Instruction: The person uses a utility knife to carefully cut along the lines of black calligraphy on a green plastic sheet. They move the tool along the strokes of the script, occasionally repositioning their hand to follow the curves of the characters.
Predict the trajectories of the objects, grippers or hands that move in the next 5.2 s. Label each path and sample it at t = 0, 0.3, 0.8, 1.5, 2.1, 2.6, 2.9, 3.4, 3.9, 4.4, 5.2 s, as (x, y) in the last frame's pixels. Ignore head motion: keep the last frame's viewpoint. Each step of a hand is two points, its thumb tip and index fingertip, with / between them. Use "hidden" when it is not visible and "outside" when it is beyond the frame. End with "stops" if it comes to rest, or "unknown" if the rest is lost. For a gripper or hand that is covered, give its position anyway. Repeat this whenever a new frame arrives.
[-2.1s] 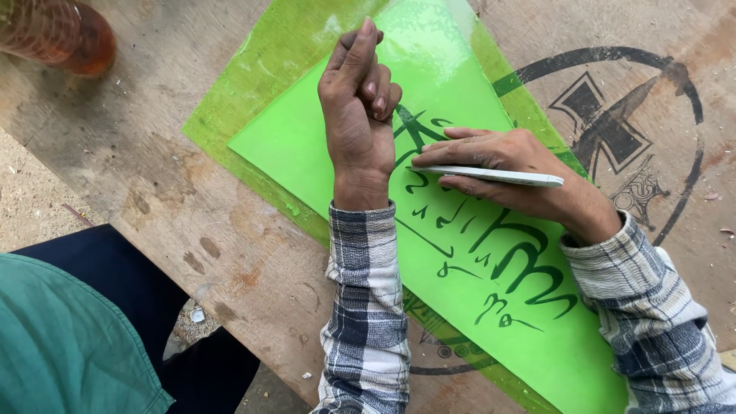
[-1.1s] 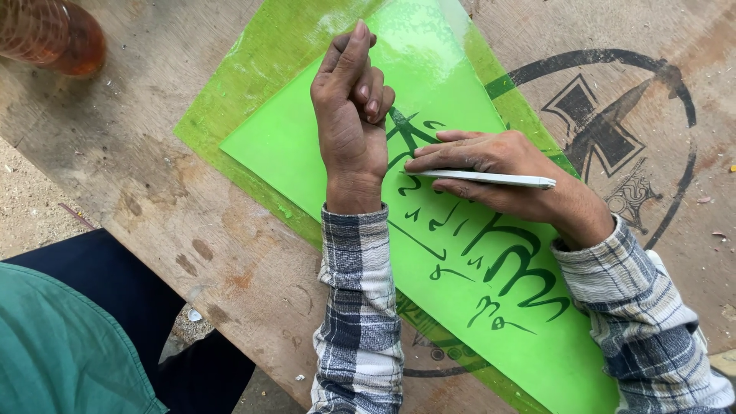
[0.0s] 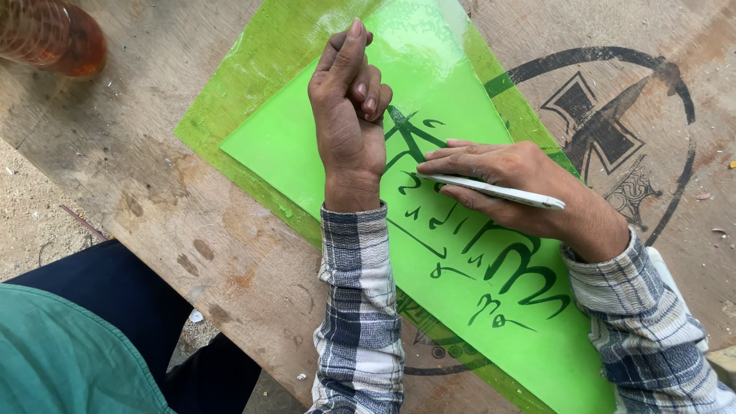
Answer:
white utility knife: (492, 190) (495, 201) (494, 219) (491, 221) (473, 241) (472, 245) (467, 247) (463, 251) (460, 253) (455, 257) (484, 174)
right hand: (445, 195)/(423, 168) (450, 201)/(429, 171) (449, 211)/(436, 179) (446, 208)/(439, 173) (439, 220)/(435, 183) (438, 222)/(440, 186) (435, 222)/(442, 189) (432, 223)/(441, 196) (432, 224)/(440, 196) (427, 226)/(439, 200) (441, 192)/(410, 170)

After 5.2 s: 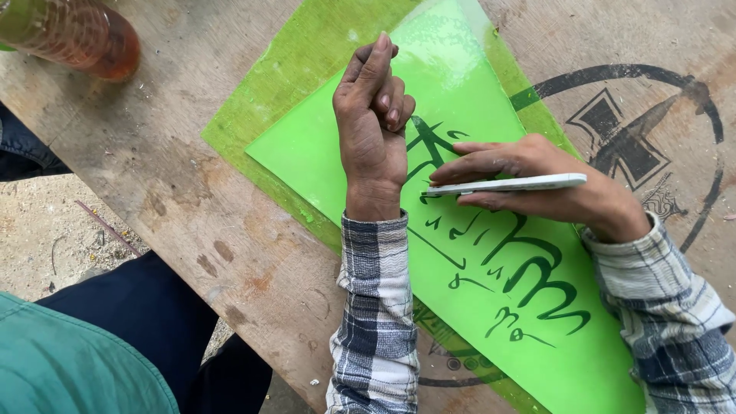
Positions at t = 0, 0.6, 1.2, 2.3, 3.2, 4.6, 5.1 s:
white utility knife: (506, 185) (503, 185) (504, 186) (506, 190) (520, 185) (471, 262) (471, 265)
right hand: (462, 201)/(432, 179) (464, 205)/(432, 191) (462, 206)/(432, 191) (463, 208)/(435, 190) (473, 209)/(443, 193) (437, 234)/(437, 201) (438, 234)/(439, 203)

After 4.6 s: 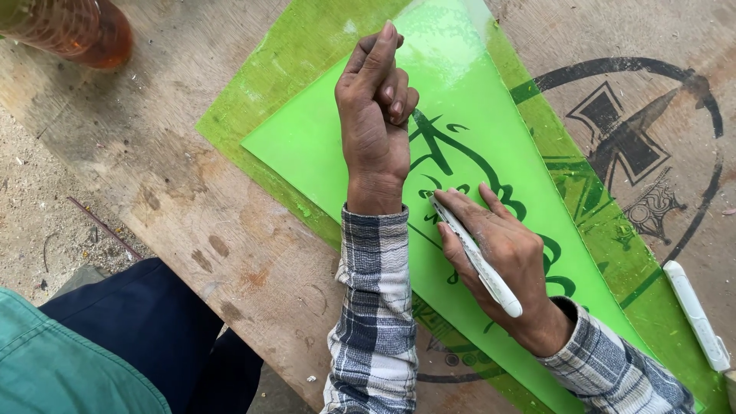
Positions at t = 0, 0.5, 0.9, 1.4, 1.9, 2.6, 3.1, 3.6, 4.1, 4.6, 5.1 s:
white utility knife: (476, 255) (476, 259) (481, 257) (496, 249) (511, 229) (490, 242) (495, 231) (506, 203) (510, 180) (480, 210) (474, 225)
right hand: (441, 227)/(440, 194) (442, 227)/(443, 196) (444, 227)/(442, 195) (453, 229)/(439, 195) (462, 216)/(448, 184) (449, 221)/(439, 192) (455, 223)/(435, 191) (462, 214)/(435, 189) (459, 200)/(426, 183) (436, 201)/(422, 180) (432, 205)/(426, 185)

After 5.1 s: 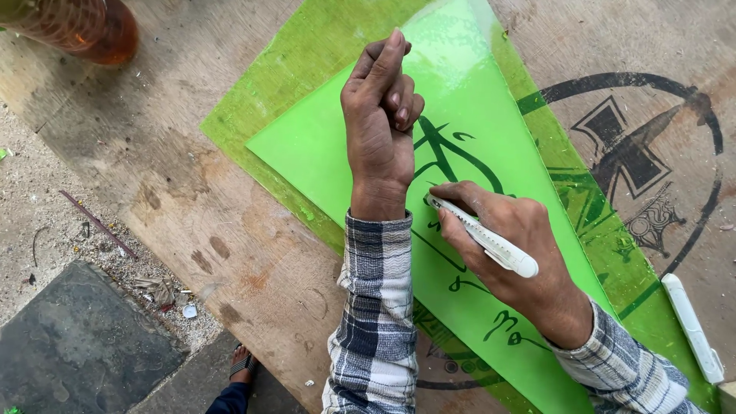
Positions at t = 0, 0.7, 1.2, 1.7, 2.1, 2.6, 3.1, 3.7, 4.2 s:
white utility knife: (482, 236) (488, 234) (509, 185) (508, 166) (511, 169) (510, 169) (508, 170) (507, 178) (506, 181)
right hand: (440, 214)/(434, 194) (446, 216)/(436, 194) (460, 197)/(441, 172) (468, 201)/(430, 181) (469, 201)/(433, 182) (468, 201)/(431, 183) (462, 202)/(432, 183) (453, 208)/(436, 186) (459, 207)/(441, 190)

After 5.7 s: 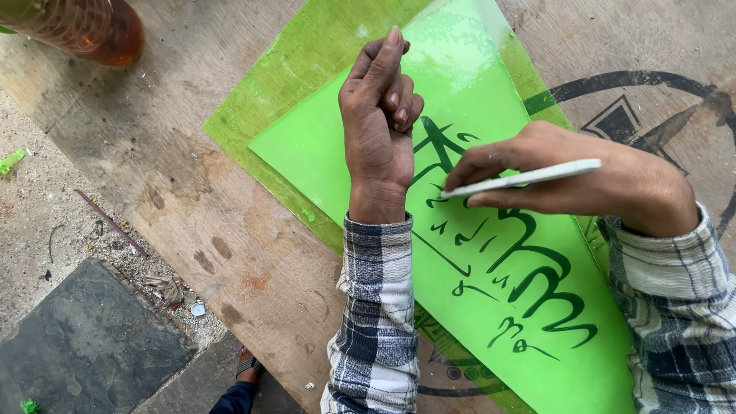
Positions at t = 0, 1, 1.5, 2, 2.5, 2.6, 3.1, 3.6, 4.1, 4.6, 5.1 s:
white utility knife: (521, 178) (510, 215) (509, 215) (510, 217) (512, 222) (513, 223) (517, 231) (521, 241) (521, 246) (516, 247) (504, 260)
left hand: (386, 51)/(401, 45) (389, 45)/(405, 46) (390, 46)/(406, 44) (391, 44)/(405, 43) (392, 44)/(407, 45) (392, 45)/(407, 44) (392, 46)/(408, 43) (399, 46)/(415, 44) stops
right hand: (468, 207)/(450, 186) (459, 205)/(446, 175) (460, 206)/(445, 174) (463, 211)/(446, 181) (468, 214)/(449, 183) (468, 214)/(449, 183) (472, 220)/(459, 188) (473, 222)/(470, 194) (473, 225)/(472, 199) (467, 227)/(471, 198) (464, 229)/(471, 203)

